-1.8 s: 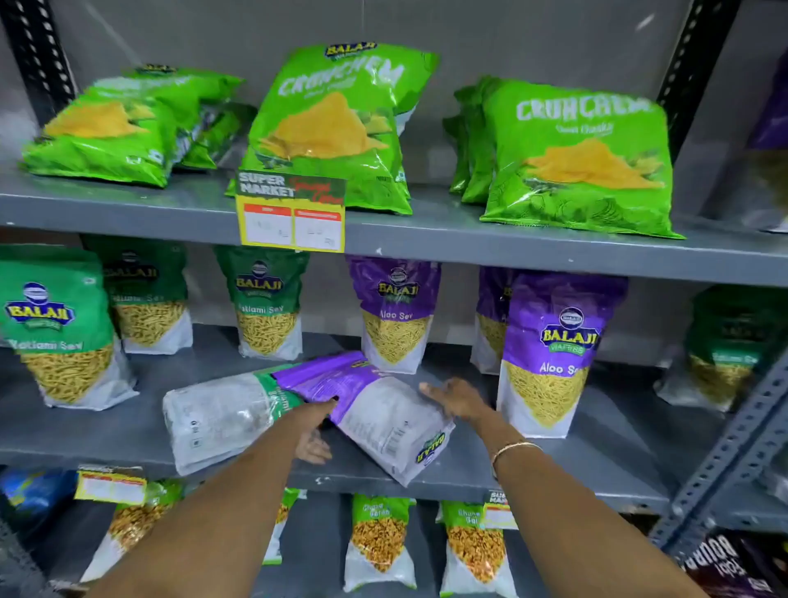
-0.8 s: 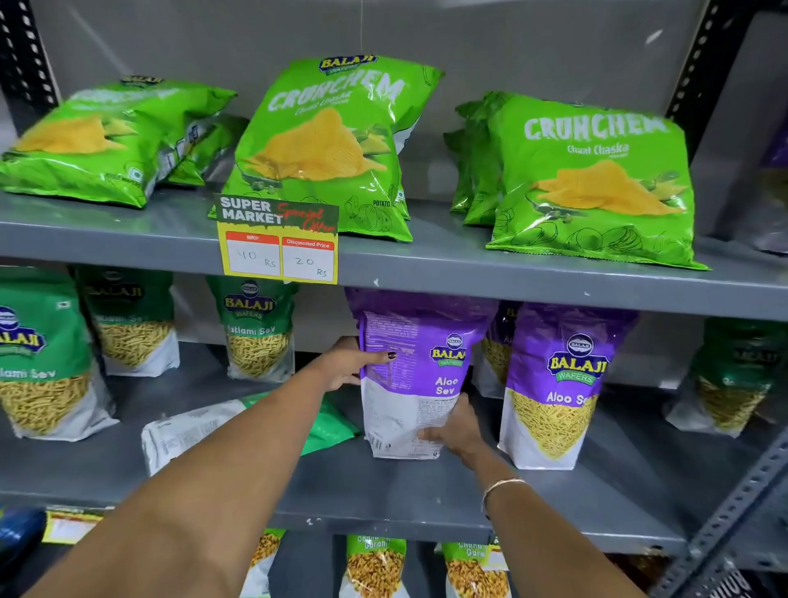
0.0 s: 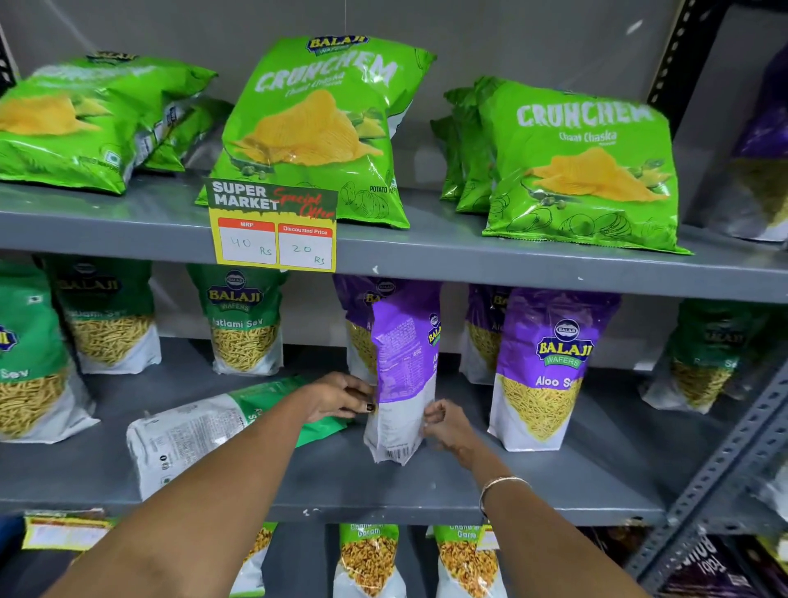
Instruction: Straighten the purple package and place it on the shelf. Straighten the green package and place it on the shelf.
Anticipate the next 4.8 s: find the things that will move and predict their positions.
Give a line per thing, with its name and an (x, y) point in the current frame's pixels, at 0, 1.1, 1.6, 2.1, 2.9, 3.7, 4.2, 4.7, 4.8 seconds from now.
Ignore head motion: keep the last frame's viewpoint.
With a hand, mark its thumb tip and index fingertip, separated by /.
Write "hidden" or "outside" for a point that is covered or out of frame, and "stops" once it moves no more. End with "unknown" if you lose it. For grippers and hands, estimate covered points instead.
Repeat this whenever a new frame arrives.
green Balaji Ratlami Sev pouch: (228, 429) (228, 429) (228, 429) (201, 440) (199, 355) (197, 357) (208, 364) (215, 360) (215, 360)
left hand: (362, 416)/(376, 400) (386, 406)/(354, 380) (340, 411)/(314, 364) (187, 412)/(179, 431) (183, 413)/(184, 388) (176, 382)/(186, 389) (209, 405)/(203, 368) (202, 413)/(194, 396) (202, 413)/(194, 396)
right hand: (422, 433)/(425, 417) (425, 419)/(426, 393) (423, 455)/(431, 455) (277, 426)/(268, 429) (244, 335)/(254, 329) (183, 435)/(235, 398) (215, 438)/(242, 401) (226, 426)/(266, 390) (225, 421)/(267, 386)

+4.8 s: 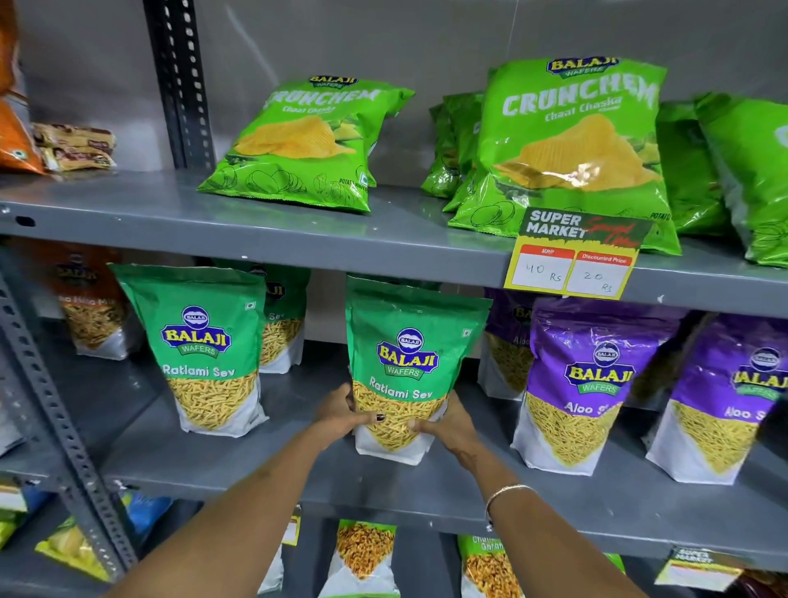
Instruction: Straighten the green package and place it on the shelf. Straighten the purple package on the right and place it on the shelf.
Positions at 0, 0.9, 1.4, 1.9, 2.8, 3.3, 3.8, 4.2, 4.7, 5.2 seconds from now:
green Balaji Ratlami Sev pouch: (405, 370) (390, 368) (390, 368) (390, 368) (405, 369) (392, 399) (388, 403) stops
green Balaji Ratlami Sev pouch: (202, 349) (229, 349) (218, 371) (213, 379) (178, 382) stops
left hand: (377, 419)/(360, 400) (194, 408)/(193, 390) (174, 439)/(177, 415) (163, 451)/(172, 420) (373, 434)/(361, 413) (363, 464)/(340, 443) (362, 468)/(341, 444) (350, 505)/(325, 508) (524, 451)/(502, 437) (562, 465)/(536, 442)
right hand: (405, 430)/(430, 396) (217, 407)/(252, 375) (193, 439)/(241, 401) (183, 450)/(235, 408) (410, 437)/(424, 408) (403, 464)/(425, 430) (400, 470)/(416, 440) (433, 473)/(469, 439) (586, 444)/(623, 423) (599, 473)/(591, 437)

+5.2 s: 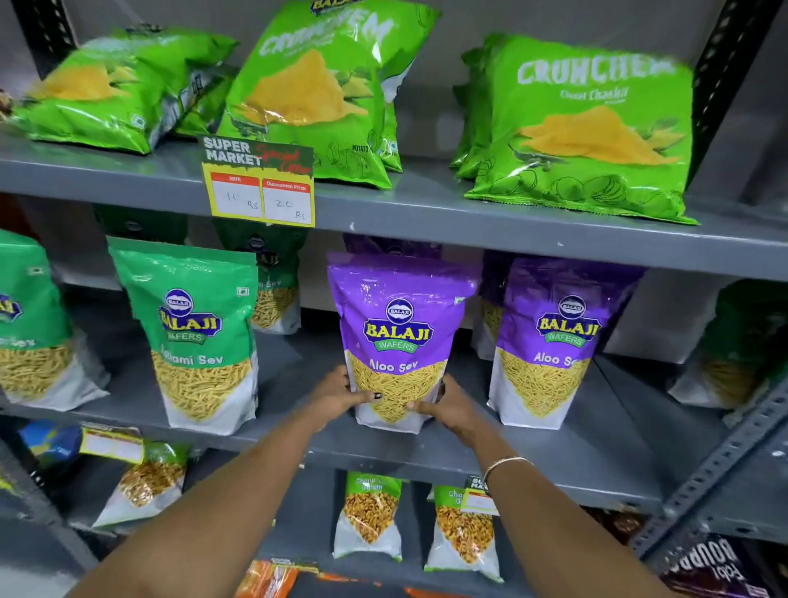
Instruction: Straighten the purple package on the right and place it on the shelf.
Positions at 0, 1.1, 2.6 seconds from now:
purple Balaji Aloo Sev pouch: (398, 345) (391, 363) (386, 361)
purple Balaji Aloo Sev pouch: (554, 343) (554, 343) (557, 380)
left hand: (375, 401)/(365, 382) (360, 433)/(341, 411) (553, 434)/(517, 406)
right hand: (409, 409)/(422, 380) (415, 429)/(441, 402) (578, 455)/(587, 428)

